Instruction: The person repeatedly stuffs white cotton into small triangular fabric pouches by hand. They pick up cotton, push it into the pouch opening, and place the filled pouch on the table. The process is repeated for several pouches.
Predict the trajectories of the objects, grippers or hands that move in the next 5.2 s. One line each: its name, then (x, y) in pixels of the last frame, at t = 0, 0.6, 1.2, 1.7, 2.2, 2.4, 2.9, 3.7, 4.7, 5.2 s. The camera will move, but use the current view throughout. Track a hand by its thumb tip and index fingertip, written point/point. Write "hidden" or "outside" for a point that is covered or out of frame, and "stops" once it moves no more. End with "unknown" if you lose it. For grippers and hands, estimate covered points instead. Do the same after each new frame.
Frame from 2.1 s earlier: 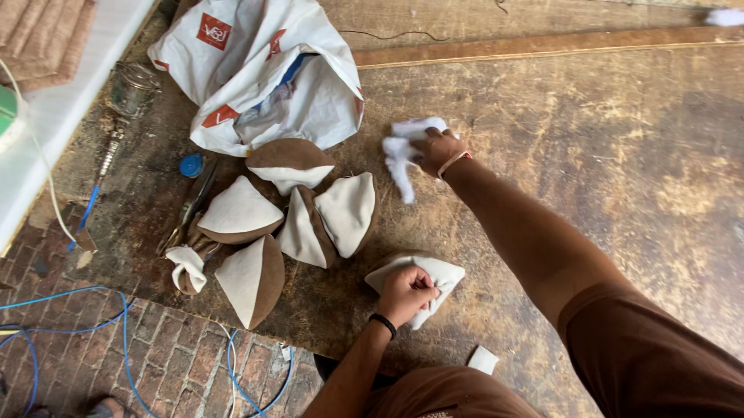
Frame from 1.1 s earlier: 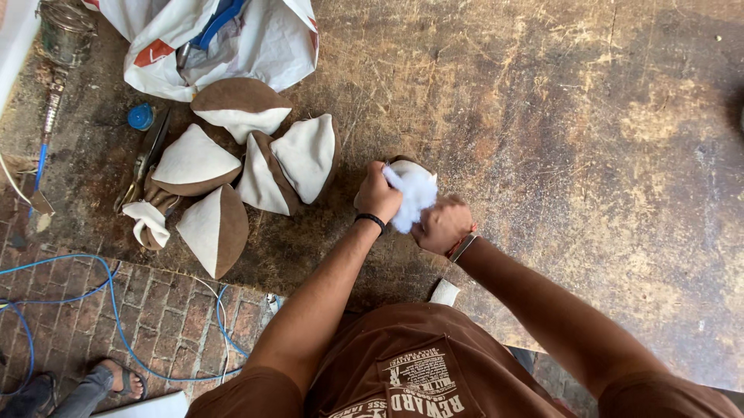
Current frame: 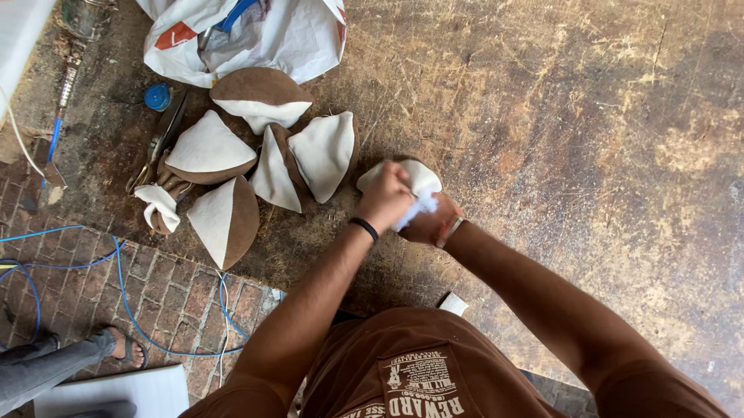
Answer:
white and brown fabric pouch: (402, 180) (404, 164) (400, 175) (392, 170) (362, 140) (375, 183) (396, 218) (416, 233) (434, 203) (469, 196)
large pile of white cotton: hidden hidden hidden hidden hidden hidden hidden hidden outside (558, 171)
tuft of white cotton: (417, 207) (418, 190) (431, 202) (410, 199) (377, 161) hidden hidden hidden hidden hidden
left hand: (408, 193)/(406, 178) (407, 175)/(399, 166) (414, 207)/(401, 192) (397, 210)/(375, 198) (381, 188)/(375, 187) (402, 222)/(395, 230) (419, 188)/(407, 186) (439, 206)/(429, 199) (432, 182)/(431, 174) (514, 223)/(560, 192)
right hand: (395, 221)/(396, 211) (413, 218)/(426, 191) (405, 223)/(403, 217) (407, 219)/(412, 196) (394, 199)/(384, 161) (408, 233)/(389, 208) (408, 239)/(408, 233) (404, 255)/(409, 257) outside (529, 250)/(556, 210)

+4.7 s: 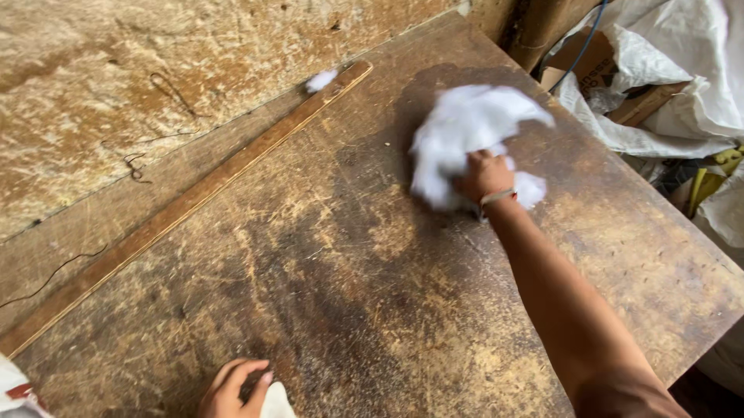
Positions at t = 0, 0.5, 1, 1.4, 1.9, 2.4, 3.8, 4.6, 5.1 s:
white and brown fabric pouch: (274, 403) outside outside outside outside outside outside outside outside
large pile of white cotton: (467, 139) (326, 299) (300, 290) (292, 316) stops
tuft of white cotton: hidden hidden (453, 373) (432, 366) (350, 372) (270, 401) outside outside outside
left hand: (264, 379)/(261, 369) (343, 358)/(347, 306) (310, 331)/(316, 284) outside/(285, 389) outside outside/(268, 405) outside outside outside
right hand: (452, 182)/(465, 156) (372, 367)/(354, 324) (481, 387)/(473, 364) (455, 377)/(462, 338) (368, 369)/(358, 358) outside/(281, 412) outside outside outside

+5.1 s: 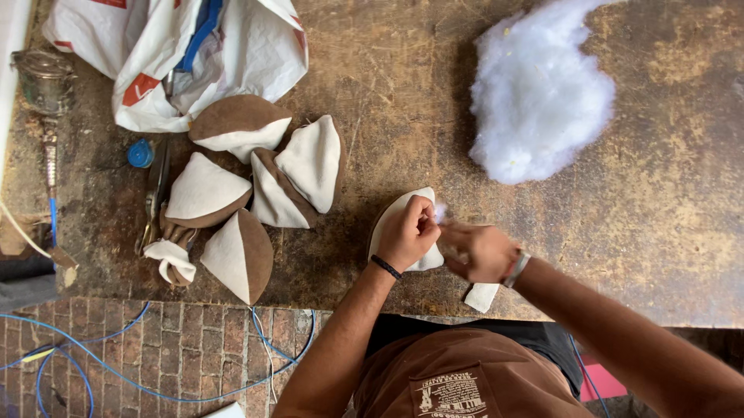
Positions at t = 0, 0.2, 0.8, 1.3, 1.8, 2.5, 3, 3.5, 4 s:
white and brown fabric pouch: (405, 230) (395, 229) (434, 239) (434, 239) (397, 239) (373, 222) (399, 229) (385, 193) (398, 206)
large pile of white cotton: (539, 99) (539, 99) (510, 99) (523, 98) (497, 96) stops
tuft of white cotton: hidden hidden hidden (534, 231) (463, 198) (403, 181) (426, 202) (422, 178) hidden
left hand: (433, 221)/(427, 213) (433, 224)/(430, 221) (542, 150)/(540, 147) (460, 123)/(459, 102) (400, 202)/(390, 198) (408, 197)/(399, 200) (412, 206)/(409, 207) (423, 189)/(417, 189) (404, 181)/(399, 158)
right hand: (436, 251)/(434, 228) (429, 253)/(424, 244) (492, 175)/(496, 171) (558, 232)/(561, 212) (483, 205)/(469, 189) (392, 240)/(406, 228) (438, 240)/(438, 208) (383, 241)/(412, 212) (410, 199)/(407, 226)

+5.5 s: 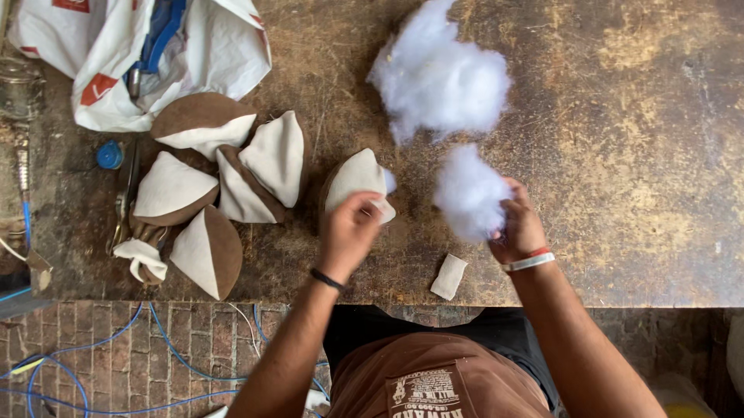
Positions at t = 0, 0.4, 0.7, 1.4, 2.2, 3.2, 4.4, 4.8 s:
white and brown fabric pouch: (355, 188) (355, 188) (355, 188) (359, 190) (366, 199) (371, 213) (365, 216) (358, 214)
tuft of white cotton: (471, 194) (446, 196) (502, 182) (384, 184) (389, 202) hidden (397, 225) hidden
small wisp of white cotton: hidden hidden (395, 152) (342, 82) stops
left hand: (382, 212)/(381, 198) (413, 209)/(424, 190) (383, 147)/(392, 136) (368, 184)/(361, 154) (376, 184)/(376, 157) (380, 192)/(377, 164) (380, 200)/(359, 175) (391, 209)/(355, 185)
right hand: (500, 205)/(498, 182) (444, 206)/(449, 180) (523, 173)/(516, 156) (383, 195)/(382, 176) (398, 209)/(396, 201) (397, 236)/(389, 233) (385, 243)/(390, 233) (375, 218)/(370, 231)

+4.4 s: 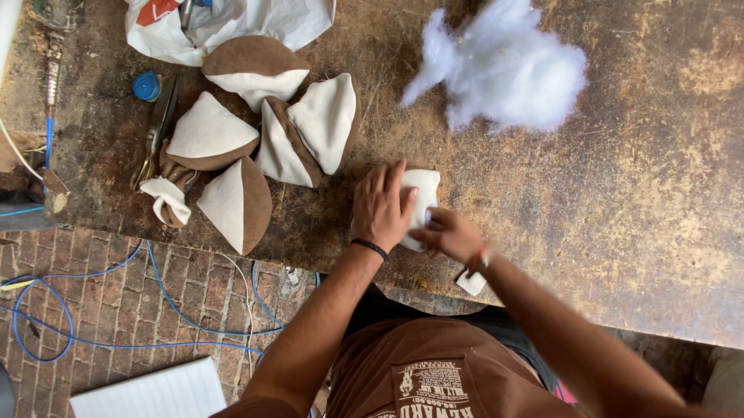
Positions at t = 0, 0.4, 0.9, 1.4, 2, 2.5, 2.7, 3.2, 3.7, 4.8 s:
white and brown fabric pouch: (410, 203) (407, 200) (404, 203) (400, 204) (437, 209) (437, 209) (437, 209) (437, 209) (437, 209) (394, 190)
large pile of white cotton: (515, 72) (515, 72) (515, 72) (515, 72) (488, 61) (485, 66) (474, 64) (476, 61) (470, 69) (478, 76)
tuft of white cotton: hidden hidden hidden hidden hidden hidden hidden (535, 125) (565, 214) (440, 168)
left hand: (416, 188)/(399, 158) (425, 200)/(392, 168) (415, 204)/(386, 167) (401, 202)/(377, 167) (511, 120)/(512, 105) (470, 139)/(480, 115) (467, 125)/(479, 109) (458, 136)/(481, 121) (461, 123)/(478, 107) (403, 200)/(386, 163)
right hand: (413, 232)/(418, 223) (410, 206)/(400, 217) (419, 197)/(404, 215) (419, 200)/(411, 209) (497, 127)/(498, 121) (504, 158)/(547, 102) (502, 156)/(508, 157) (509, 141)/(550, 114) (575, 220)/(587, 215) (451, 181)/(463, 149)

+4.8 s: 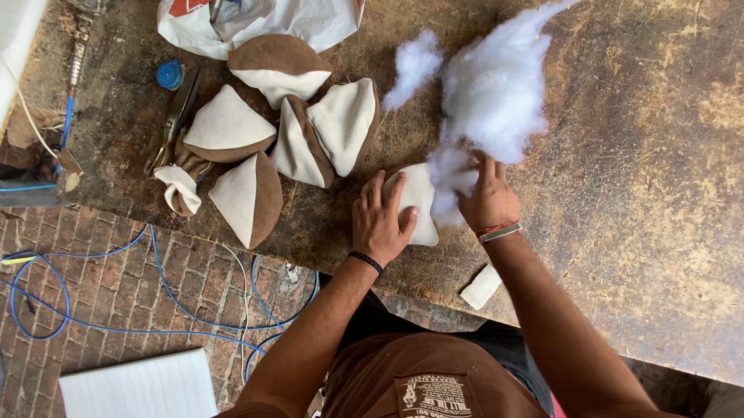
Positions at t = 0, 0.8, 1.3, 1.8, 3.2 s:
tuft of white cotton: (451, 181) (421, 213) (434, 200) (426, 197) hidden
right hand: (461, 195)/(475, 165) (405, 234)/(404, 241) (426, 221)/(444, 207) (408, 220)/(402, 225) (407, 193)/(394, 233)

